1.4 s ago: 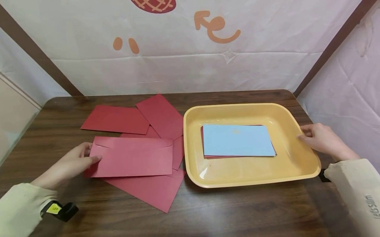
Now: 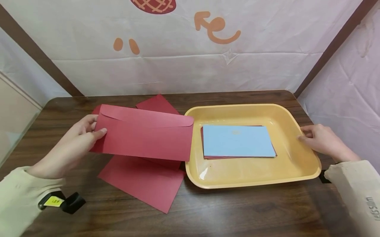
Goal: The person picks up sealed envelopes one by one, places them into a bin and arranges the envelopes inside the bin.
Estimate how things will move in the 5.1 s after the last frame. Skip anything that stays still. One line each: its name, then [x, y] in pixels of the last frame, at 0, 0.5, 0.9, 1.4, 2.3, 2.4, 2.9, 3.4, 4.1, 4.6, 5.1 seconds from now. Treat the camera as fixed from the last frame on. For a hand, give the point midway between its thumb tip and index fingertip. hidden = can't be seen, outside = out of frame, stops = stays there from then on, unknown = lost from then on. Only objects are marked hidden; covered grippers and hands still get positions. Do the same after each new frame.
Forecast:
red envelope: [144, 132] [174, 130] [197, 132] [217, 133] [237, 136] [238, 137] [237, 140] stops
left hand: [101, 123] [133, 121] [154, 115] [175, 119] [202, 124] [204, 124] [200, 130] [198, 130] [200, 132] [198, 124] [163, 131]

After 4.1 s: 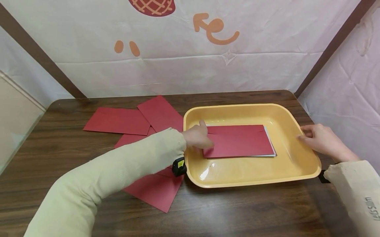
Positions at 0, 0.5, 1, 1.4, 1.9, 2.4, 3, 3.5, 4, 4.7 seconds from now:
red envelope: [162, 116] [162, 116] [162, 116] [162, 116] [162, 118] [161, 119] [152, 129] [145, 136] stops
left hand: [199, 132] [197, 123] [163, 131] [154, 138] [160, 130] [159, 133] [154, 140] [157, 142] [144, 139] [115, 133]

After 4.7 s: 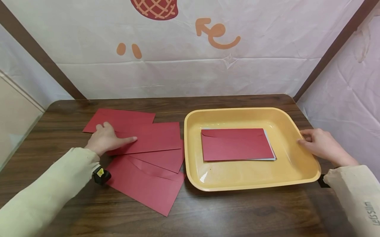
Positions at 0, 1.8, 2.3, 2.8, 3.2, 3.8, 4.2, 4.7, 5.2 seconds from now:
red envelope: [145, 138] [142, 133] [141, 125] [141, 116] [169, 122] [199, 128] [216, 132] [234, 138] [241, 139]
left hand: [115, 134] [99, 126] unknown

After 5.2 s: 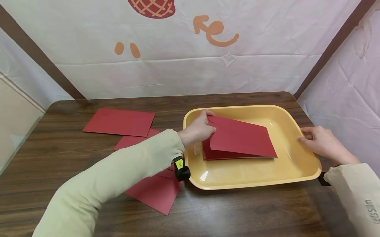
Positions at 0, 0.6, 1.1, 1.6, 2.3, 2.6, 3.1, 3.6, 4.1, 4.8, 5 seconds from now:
red envelope: [132, 141] [132, 141] [132, 141] [132, 141] [132, 141] [132, 141] [132, 141] [132, 141] [150, 150] stops
left hand: [207, 121] [201, 130] [197, 131] [196, 130] [199, 128] [195, 121] [155, 128] [130, 143] [129, 145] [134, 144] [132, 146]

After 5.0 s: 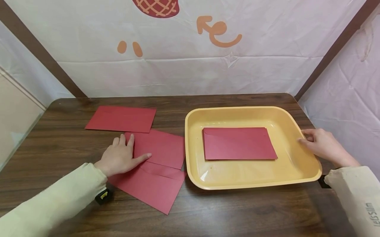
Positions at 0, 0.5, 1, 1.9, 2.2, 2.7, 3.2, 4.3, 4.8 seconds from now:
red envelope: [152, 148] [152, 148] [152, 147] [151, 147] [151, 143] [143, 139] [133, 124] [174, 124] [200, 131]
red envelope: [122, 118] [118, 123] [129, 112] stops
left hand: [134, 145] [131, 153] [127, 148] [120, 141] [109, 134] [98, 128] [84, 115] [130, 109] [158, 112]

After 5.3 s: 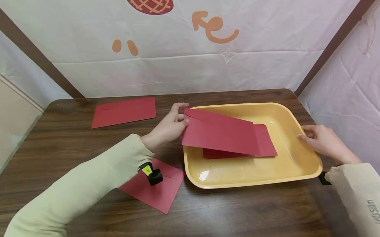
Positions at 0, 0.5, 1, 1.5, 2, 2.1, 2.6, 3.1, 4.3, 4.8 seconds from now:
red envelope: [220, 133] [241, 136] [238, 135] [237, 139] stops
left hand: [181, 112] [204, 117] [203, 119] [197, 127] [196, 130] [196, 130] [195, 125] [168, 116] [105, 113] [100, 112]

